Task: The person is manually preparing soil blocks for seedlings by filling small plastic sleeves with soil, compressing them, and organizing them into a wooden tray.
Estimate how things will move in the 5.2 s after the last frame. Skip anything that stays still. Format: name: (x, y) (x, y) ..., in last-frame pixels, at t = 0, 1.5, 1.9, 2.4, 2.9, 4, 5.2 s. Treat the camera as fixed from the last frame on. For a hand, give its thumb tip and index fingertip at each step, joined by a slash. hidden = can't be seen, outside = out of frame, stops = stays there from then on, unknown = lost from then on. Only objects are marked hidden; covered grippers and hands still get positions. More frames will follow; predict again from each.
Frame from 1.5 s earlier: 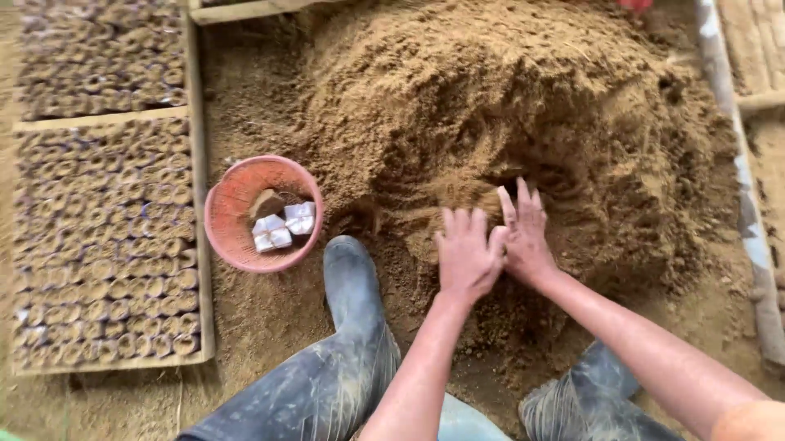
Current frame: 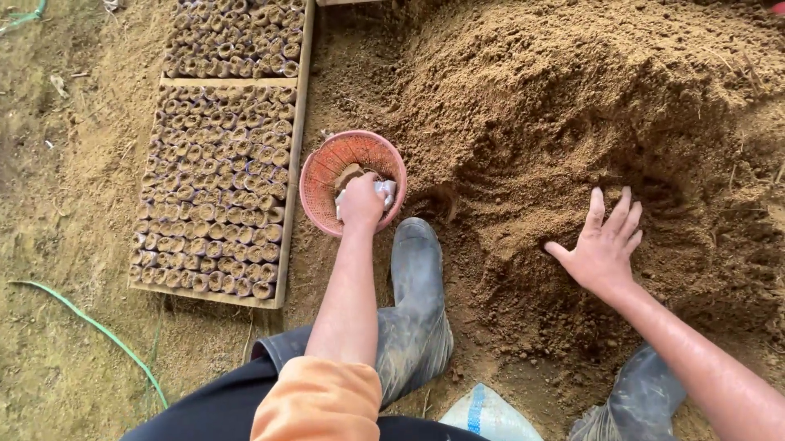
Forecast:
small clear plastic sleeve: hidden hidden hidden hidden (389, 143) (360, 183) (596, 198)
left hand: (377, 193)/(373, 183) (371, 183)/(368, 187) (364, 166)/(352, 165) (389, 177)/(380, 178) (389, 139)/(386, 144) (371, 174)/(359, 184) (601, 168)/(606, 174)
right hand: (543, 241)/(602, 185) (552, 243)/(598, 184) (552, 243)/(597, 185) (553, 243)/(599, 184) (555, 240)/(598, 184) (609, 213)/(625, 190) (603, 201)/(600, 201)

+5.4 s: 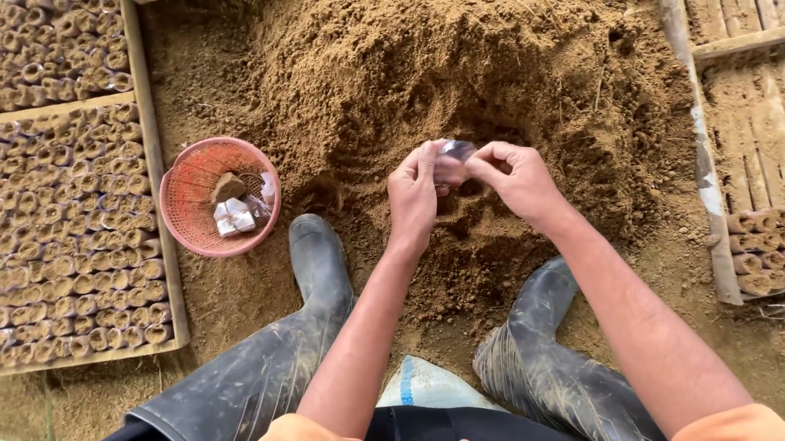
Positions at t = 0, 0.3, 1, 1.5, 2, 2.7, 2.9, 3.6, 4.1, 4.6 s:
small clear plastic sleeve: (453, 162) (459, 156) (453, 169) (451, 174) (459, 182) (466, 174) (462, 178) (447, 174) (428, 158) (395, 124)
left hand: (430, 143)/(450, 148) (410, 137)/(424, 135) (403, 141)/(421, 141) (444, 169)/(420, 133) (453, 177)/(429, 128) (455, 183)/(429, 130) (458, 184)/(437, 138) (451, 172)/(440, 141) (415, 151)/(395, 125) (374, 113)/(340, 85)
right hand: (468, 164)/(467, 170) (472, 162)/(468, 171) (467, 171)/(464, 179) (464, 176)/(462, 184) (461, 165)/(459, 173) (477, 158)/(471, 165) (471, 162)/(467, 170) (448, 193)/(456, 147) (482, 189)/(496, 122) (418, 193)/(451, 147)

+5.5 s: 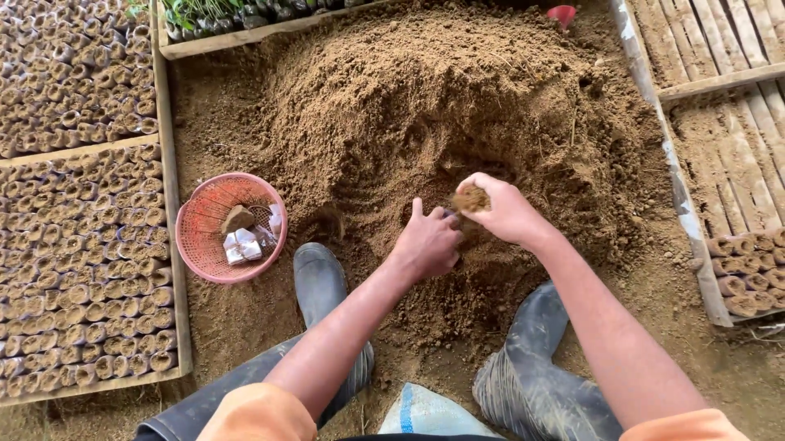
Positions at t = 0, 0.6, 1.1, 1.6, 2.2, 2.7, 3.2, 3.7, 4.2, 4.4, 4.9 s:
left hand: (447, 245)/(452, 234) (452, 234)/(455, 225) (443, 238)/(439, 235) (445, 235)/(442, 229) (442, 235)/(436, 234) (443, 234)/(443, 226) (442, 238)/(443, 233) (442, 234)/(442, 230) stops
right hand: (469, 215)/(462, 195) (467, 221)/(437, 192) (470, 232)/(467, 188) (467, 221)/(440, 183) (472, 230)/(456, 195) (464, 221)/(437, 182) (479, 240)/(476, 190) (471, 219)/(445, 173) (468, 241)/(459, 184) (469, 234)/(461, 194) (466, 223)/(438, 181)

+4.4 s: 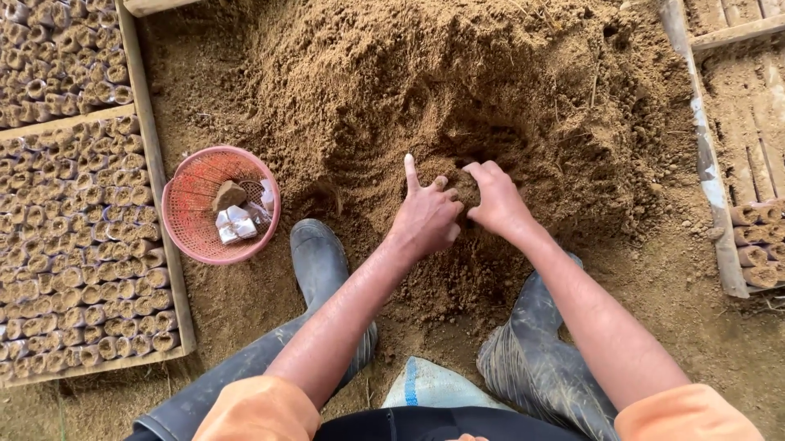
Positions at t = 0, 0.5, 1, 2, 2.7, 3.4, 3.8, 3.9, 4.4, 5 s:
right hand: (475, 213)/(467, 171) (472, 206)/(442, 159) (471, 225)/(472, 171) (470, 214)/(464, 162) (480, 209)/(445, 169) (475, 207)/(471, 177) (476, 192)/(451, 145) (484, 191)/(473, 143) (471, 205)/(470, 173) (471, 217)/(467, 157)

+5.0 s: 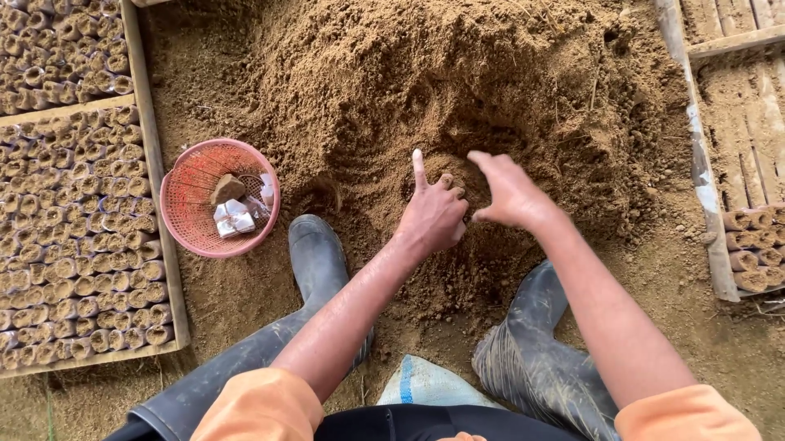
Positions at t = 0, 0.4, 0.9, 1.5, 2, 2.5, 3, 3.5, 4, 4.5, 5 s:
right hand: (473, 216)/(471, 155) (479, 203)/(471, 175) (475, 196)/(456, 151) (473, 201)/(473, 171) (479, 190)/(467, 153) (471, 201)/(470, 170) (473, 190)/(458, 148) (478, 202)/(475, 181) (471, 196)/(453, 160) (474, 208)/(472, 181) (470, 204)/(454, 153)

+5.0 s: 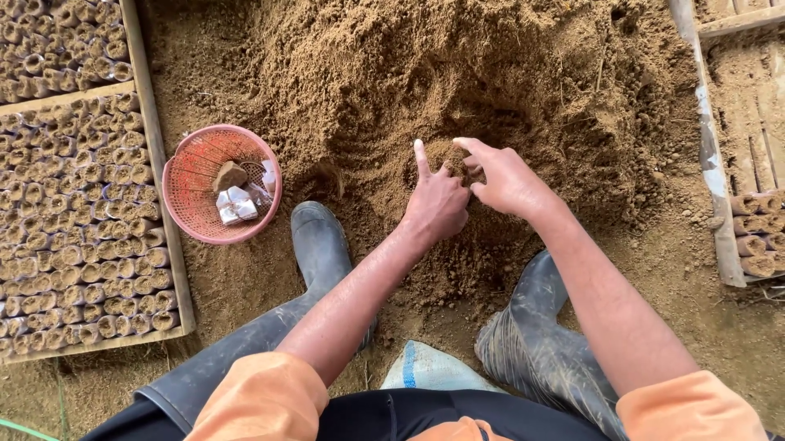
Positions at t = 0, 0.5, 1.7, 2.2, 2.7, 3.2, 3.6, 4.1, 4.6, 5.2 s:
small clear plastic sleeve: hidden hidden hidden hidden hidden hidden (454, 158) (456, 156) (449, 143) (449, 144)
left hand: (449, 198)/(446, 199) (449, 197)/(444, 198) (454, 191)/(456, 193) (456, 200)/(457, 193) (461, 209)/(460, 188) (467, 166)/(470, 170) (441, 132)/(445, 140) (431, 122)/(441, 135) (426, 122)/(458, 143) (423, 117)/(451, 140)
right hand: (473, 191)/(457, 139) (476, 192)/(449, 138) (485, 177)/(469, 140) (478, 196)/(473, 159) (481, 189)/(475, 158) (465, 183)/(469, 156) (473, 181)/(469, 177) (476, 161)/(470, 161) (458, 156)/(455, 155) (466, 151)/(462, 143)

